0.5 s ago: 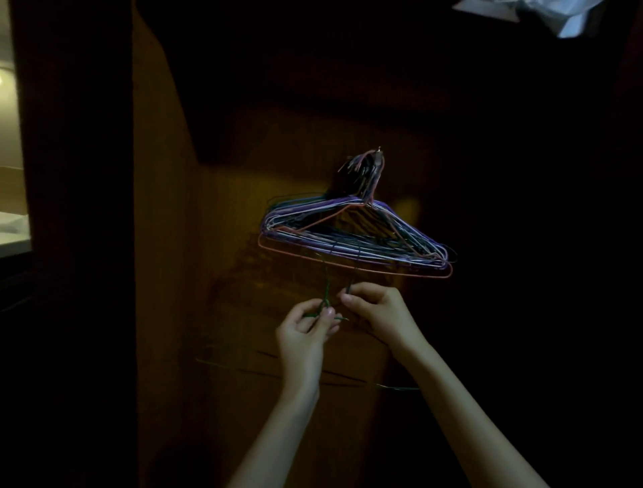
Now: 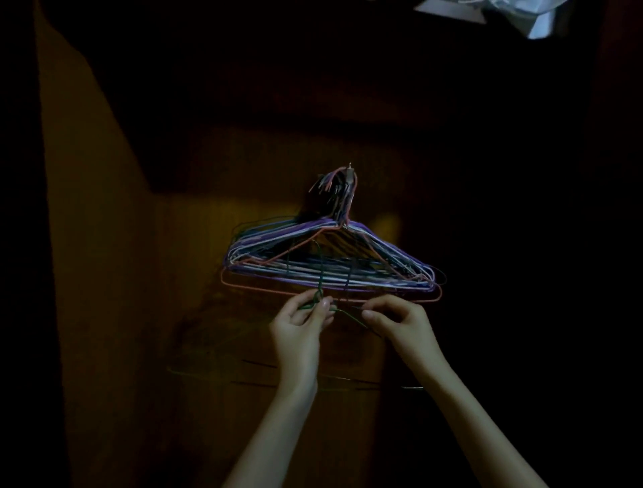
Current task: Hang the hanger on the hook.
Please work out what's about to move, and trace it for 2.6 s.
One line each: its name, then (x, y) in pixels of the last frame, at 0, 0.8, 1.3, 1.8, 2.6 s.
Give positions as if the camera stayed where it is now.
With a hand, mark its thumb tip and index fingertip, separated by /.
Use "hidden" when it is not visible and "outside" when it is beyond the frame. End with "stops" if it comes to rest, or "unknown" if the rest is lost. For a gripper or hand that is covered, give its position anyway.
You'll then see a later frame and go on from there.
green wire hanger: (309, 344) (320, 262) (360, 249) (347, 257) (342, 258)
dark wire hanger: (349, 342) (352, 260) hidden hidden hidden
left hand: (327, 300)/(319, 289) (342, 222)/(339, 213) (367, 207)/(363, 197) (355, 217)/(348, 210) (311, 242)/(317, 213)
right hand: (362, 313)/(359, 309) (358, 231)/(355, 230) (381, 242)/(379, 224) (376, 247)/(368, 231) (364, 249)/(368, 221)

